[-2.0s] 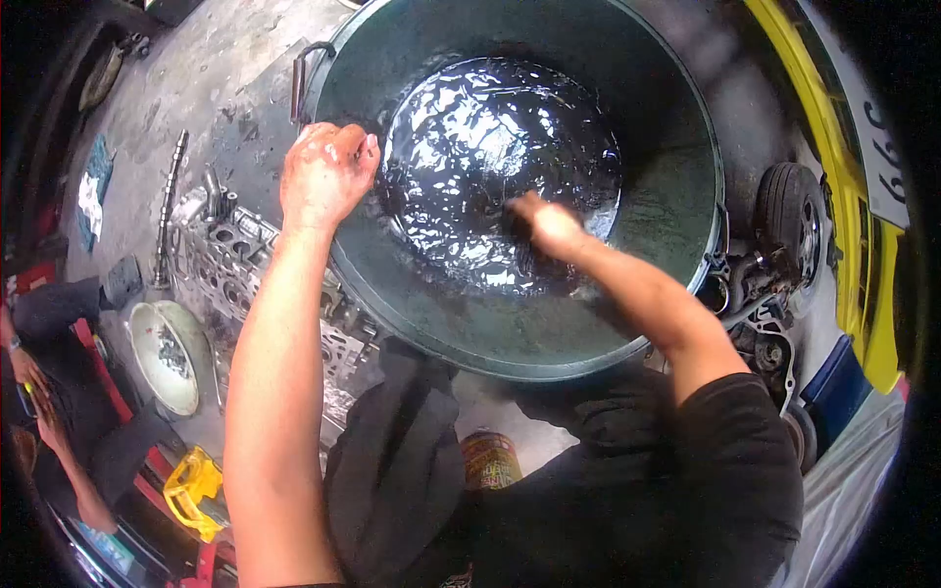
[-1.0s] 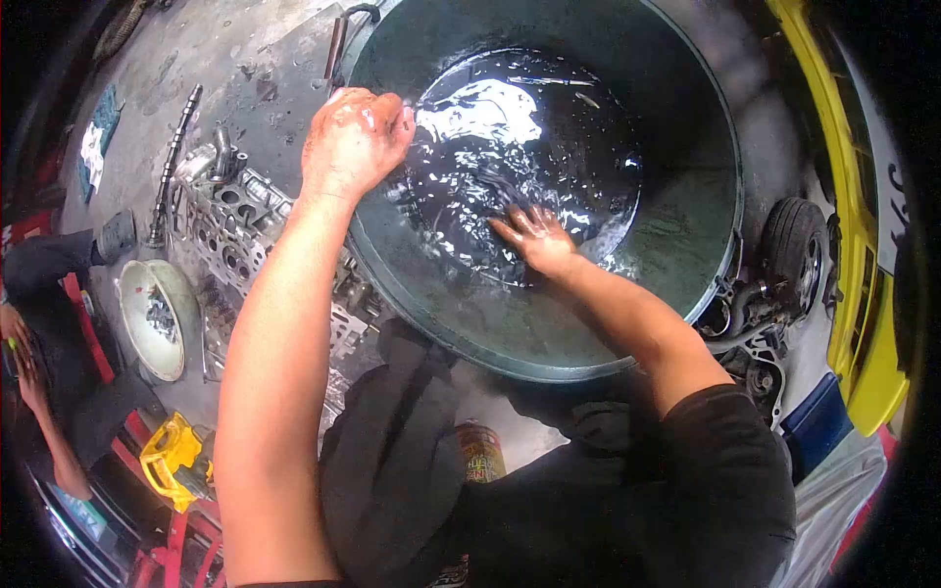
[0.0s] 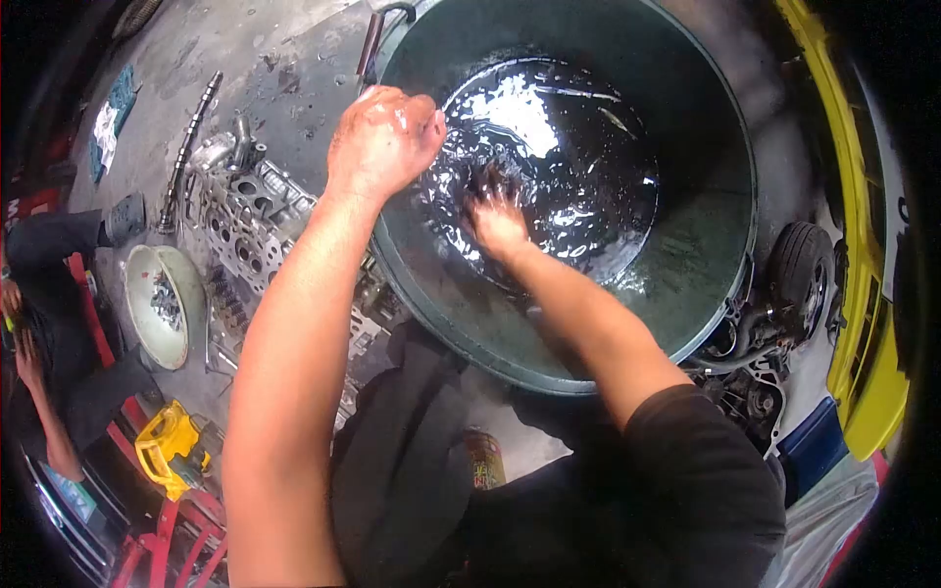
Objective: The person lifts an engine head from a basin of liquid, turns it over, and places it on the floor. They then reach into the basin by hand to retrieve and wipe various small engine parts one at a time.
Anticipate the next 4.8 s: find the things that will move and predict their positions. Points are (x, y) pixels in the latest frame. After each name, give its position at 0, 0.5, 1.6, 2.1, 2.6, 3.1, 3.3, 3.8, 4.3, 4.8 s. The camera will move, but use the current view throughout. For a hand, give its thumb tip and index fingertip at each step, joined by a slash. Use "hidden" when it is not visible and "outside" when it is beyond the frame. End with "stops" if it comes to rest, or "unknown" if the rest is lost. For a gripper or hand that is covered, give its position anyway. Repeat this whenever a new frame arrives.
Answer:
left hand: (438, 114)/(421, 119) (435, 115)/(417, 119) (437, 116)/(418, 119) (440, 116)/(422, 120) (438, 114)/(423, 117) (456, 195)/(435, 208) (451, 191)/(433, 205) stops
right hand: (461, 221)/(459, 188) (580, 195)/(573, 193) (518, 153)/(524, 126) (547, 212)/(544, 179) (559, 185)/(572, 157) (558, 160)/(571, 125) (545, 177)/(539, 144) (557, 130)/(564, 103) (556, 242)/(561, 207) (577, 155)/(593, 127)

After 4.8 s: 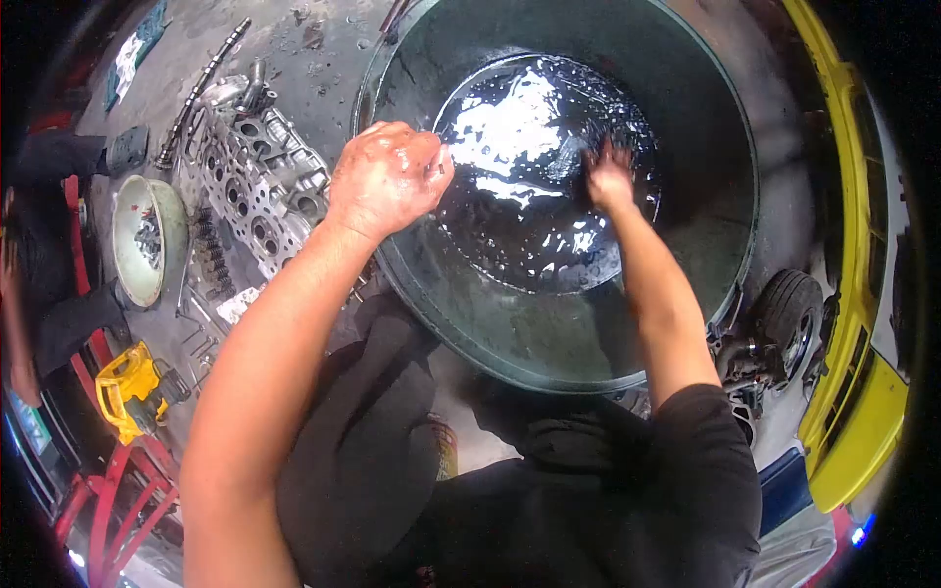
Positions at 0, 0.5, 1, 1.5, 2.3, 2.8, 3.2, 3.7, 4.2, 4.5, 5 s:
right hand: (583, 159)/(603, 135) (546, 195)/(588, 175) (538, 98)/(575, 82) (467, 133)/(480, 117) (491, 210)/(490, 196) (499, 227)/(502, 198) (545, 102)/(563, 91) (522, 249)/(507, 216) (569, 160)/(598, 141) (538, 236)/(563, 195) (563, 159)/(595, 138)

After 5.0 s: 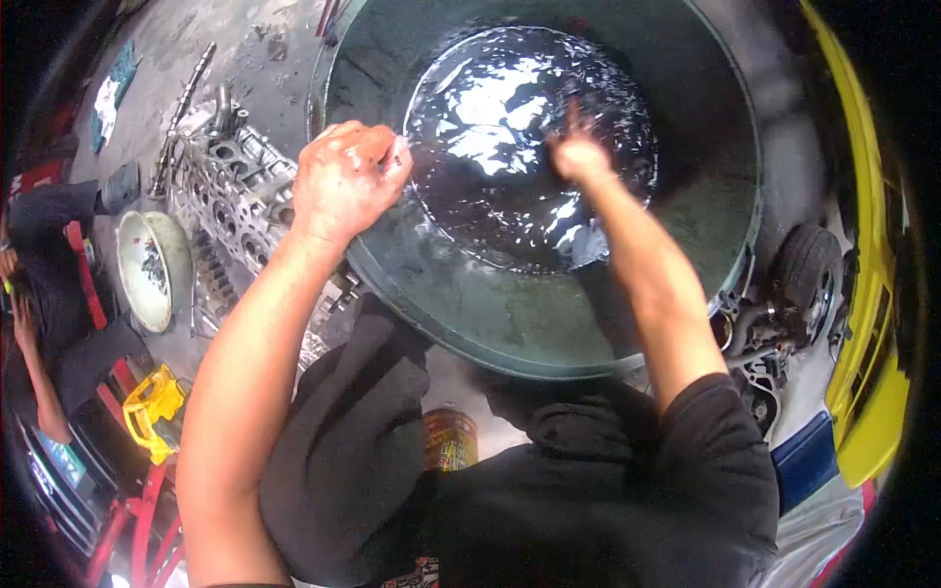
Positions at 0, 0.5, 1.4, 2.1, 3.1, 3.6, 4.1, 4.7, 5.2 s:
right hand: (547, 130)/(578, 103) (555, 126)/(554, 93) (557, 81)/(587, 79) (431, 168)/(431, 148) (499, 81)/(500, 60) (494, 148)/(488, 110) (518, 149)/(506, 129) (514, 205)/(516, 169) (565, 103)/(577, 79)

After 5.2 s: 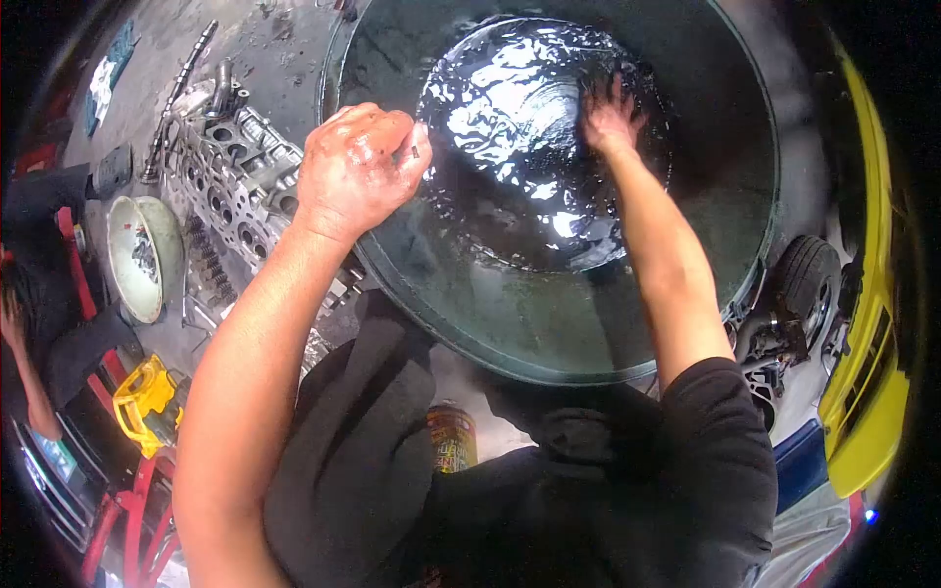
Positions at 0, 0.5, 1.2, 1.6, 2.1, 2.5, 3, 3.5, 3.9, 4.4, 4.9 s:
right hand: (584, 100)/(597, 76) (558, 177)/(557, 143) (538, 199)/(530, 176) (574, 110)/(590, 102) (578, 114)/(586, 108) (575, 177)/(553, 142) (509, 61)/(492, 52) (636, 104)/(639, 97) (641, 210)/(645, 207) (505, 256)/(513, 256) (461, 129)/(461, 109)

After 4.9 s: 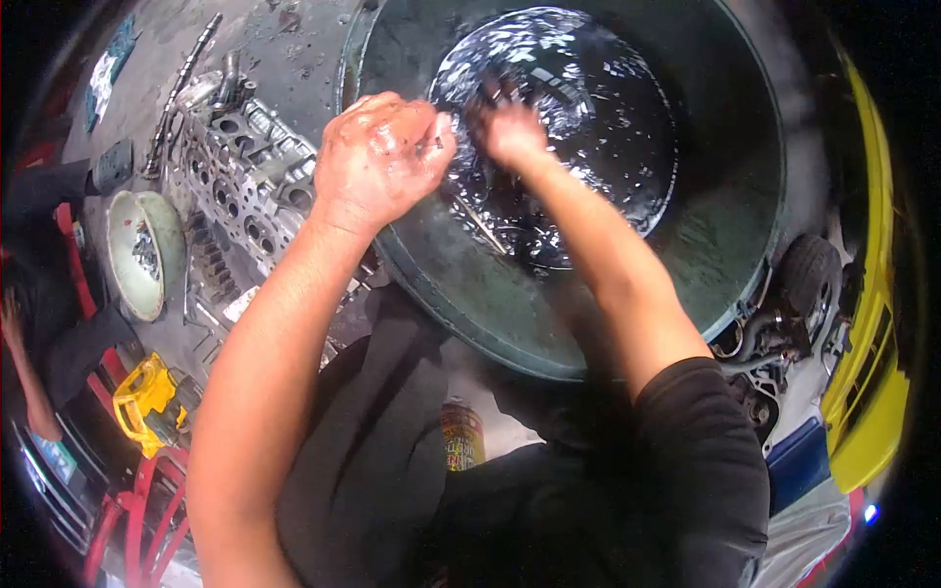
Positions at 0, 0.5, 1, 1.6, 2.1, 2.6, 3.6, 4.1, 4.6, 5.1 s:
right hand: (473, 124)/(473, 104) (470, 194)/(452, 164) (522, 68)/(527, 47) (506, 196)/(514, 164) (594, 104)/(611, 91) (554, 157)/(561, 127) (533, 51)/(538, 49) (495, 203)/(487, 190) (643, 39)/(645, 41) (630, 281)/(636, 279)

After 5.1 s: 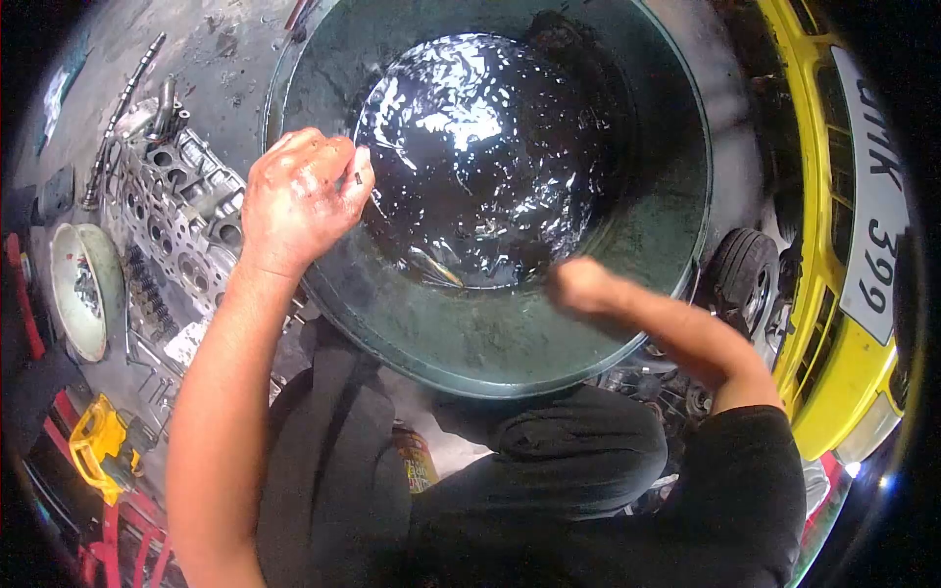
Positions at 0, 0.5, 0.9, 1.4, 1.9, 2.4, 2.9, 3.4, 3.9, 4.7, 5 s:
right hand: (558, 293)/(564, 290) (627, 198)/(625, 181) (425, 306)/(421, 287) (332, 123)/(349, 104) (356, 102)/(376, 74) (472, 45)/(509, 28) (445, 44)/(479, 43) (371, 193)/(362, 168) (444, 269)/(432, 256) (536, 109)/(533, 90) (579, 167)/(583, 146)

